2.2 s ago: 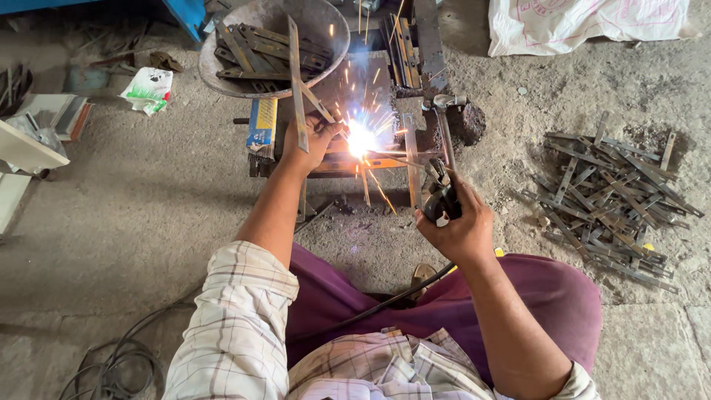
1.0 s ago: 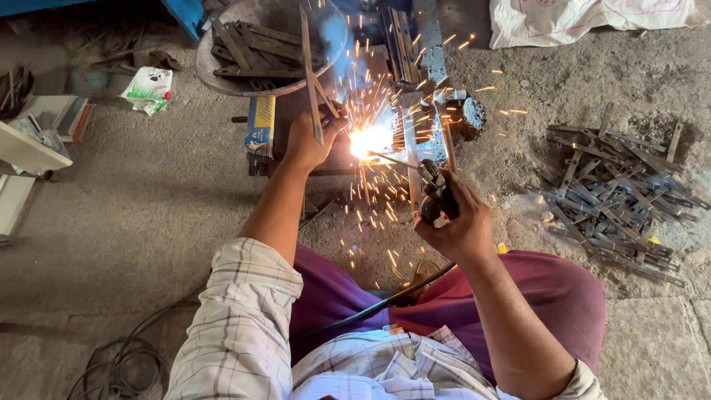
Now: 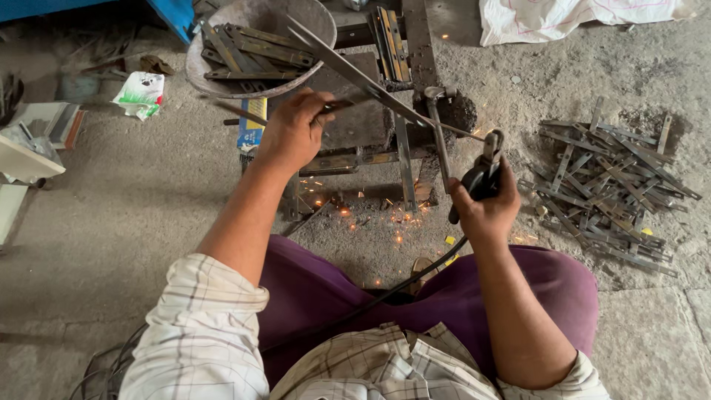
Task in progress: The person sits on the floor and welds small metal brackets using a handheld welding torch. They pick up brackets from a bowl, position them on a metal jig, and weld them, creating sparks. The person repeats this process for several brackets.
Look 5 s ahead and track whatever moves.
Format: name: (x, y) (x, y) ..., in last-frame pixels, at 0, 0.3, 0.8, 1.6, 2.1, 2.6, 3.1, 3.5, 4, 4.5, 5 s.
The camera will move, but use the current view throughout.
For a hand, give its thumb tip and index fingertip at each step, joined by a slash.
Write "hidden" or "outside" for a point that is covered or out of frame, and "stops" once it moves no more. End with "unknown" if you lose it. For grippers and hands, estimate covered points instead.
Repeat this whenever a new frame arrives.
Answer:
black welding electrode holder: (480, 178) (459, 186) (434, 194) (434, 191) (433, 193) (433, 192) (617, 243) (576, 355) (602, 378) hidden hidden
H-shaped welded metal bracket: (347, 100) (284, 109) (304, 94) (316, 87) (317, 85) (318, 85) (336, 157) (465, 192) (613, 192) stops
left hand: (322, 114)/(333, 104) (325, 135)/(328, 133) (343, 137)/(339, 137) (351, 127)/(348, 129) (352, 128)/(348, 129) (351, 128)/(347, 128) (318, 159)/(326, 156) (474, 178)/(483, 175) (452, 242)/(454, 228) (424, 276)/(435, 256) (416, 275)/(424, 267)
right hand: (454, 181)/(481, 165) (434, 195)/(468, 161) (417, 211)/(442, 167) (415, 210)/(441, 167) (414, 214)/(439, 168) (413, 215)/(439, 169) (665, 230)/(632, 217) (583, 346)/(544, 337) (627, 354)/(612, 371) (684, 211)/(686, 218) (330, 119)/(340, 104)

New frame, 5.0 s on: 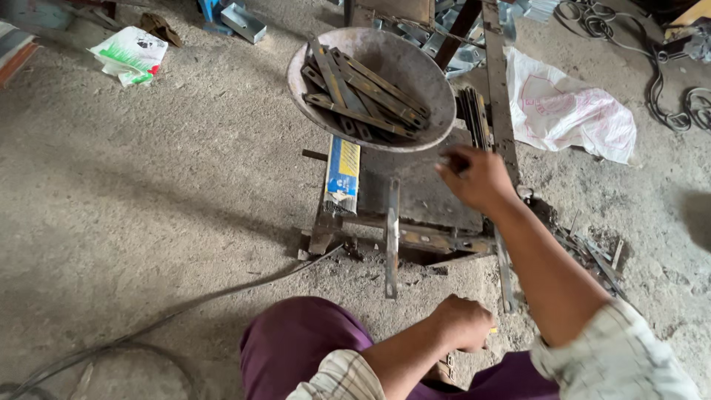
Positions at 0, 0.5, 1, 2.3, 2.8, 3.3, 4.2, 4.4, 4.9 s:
flat steel strip with holes: hidden hidden hidden (423, 215) (385, 209) (386, 215) (382, 215) stops
flat steel strip with holes: hidden hidden (382, 103) (535, 235) (521, 245) (508, 241) (503, 238) stops
left hand: (461, 341)/(466, 334) (479, 344)/(474, 324) (472, 344)/(473, 324) (412, 249)/(401, 230) (385, 229)/(365, 200) (381, 235)/(369, 206) (378, 236)/(364, 207) stops
right hand: (438, 171)/(444, 159) (409, 142)/(417, 101) (406, 139)/(416, 122) (511, 284)/(503, 279) (494, 282)/(492, 280) (482, 280)/(481, 277) (482, 277)/(482, 266) stops

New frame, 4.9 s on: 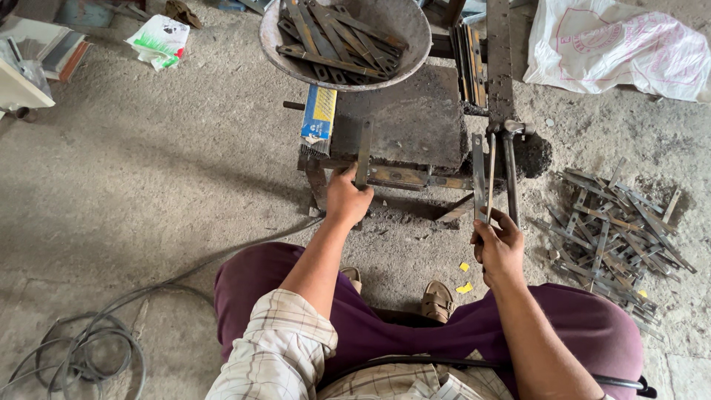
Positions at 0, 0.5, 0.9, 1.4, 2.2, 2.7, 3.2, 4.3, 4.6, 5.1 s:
flat steel strip with holes: (491, 186) (500, 187) (527, 192) (491, 183) (485, 177) (484, 176) (485, 187) stops
rusty slotted steel strip: hidden hidden hidden hidden hidden hidden hidden (466, 67) (469, 71) (503, 103)
left hand: (369, 188)/(354, 162) (369, 189)/(354, 163) (368, 174)/(343, 157) (340, 163)/(321, 148) (337, 166)/(322, 154) (333, 167)/(318, 156) (326, 173)/(312, 159) (462, 102)/(457, 104) (468, 93)/(464, 97) (488, 139)/(488, 135)
right hand: (477, 223)/(481, 210) (488, 219)/(487, 207) (524, 206)/(522, 191) (479, 206)/(486, 196) (469, 202)/(481, 186) (467, 202)/(478, 188) (500, 187)/(510, 179) (485, 200)/(488, 194) (486, 199)/(488, 192) (501, 189)/(500, 182)

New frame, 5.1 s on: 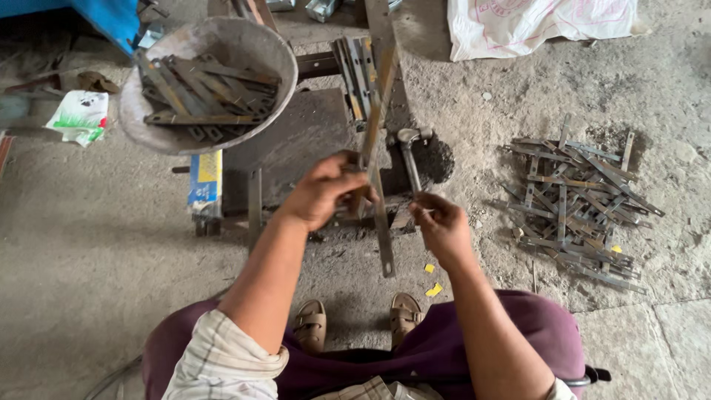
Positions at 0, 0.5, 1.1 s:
rusty slotted steel strip: (373, 128) (414, 273) (376, 223)
left hand: (363, 174)/(370, 165) (375, 295)/(382, 289) (340, 244)/(351, 241)
right hand: (414, 208)/(416, 197) (484, 205)/(439, 224) (436, 210)/(424, 203)

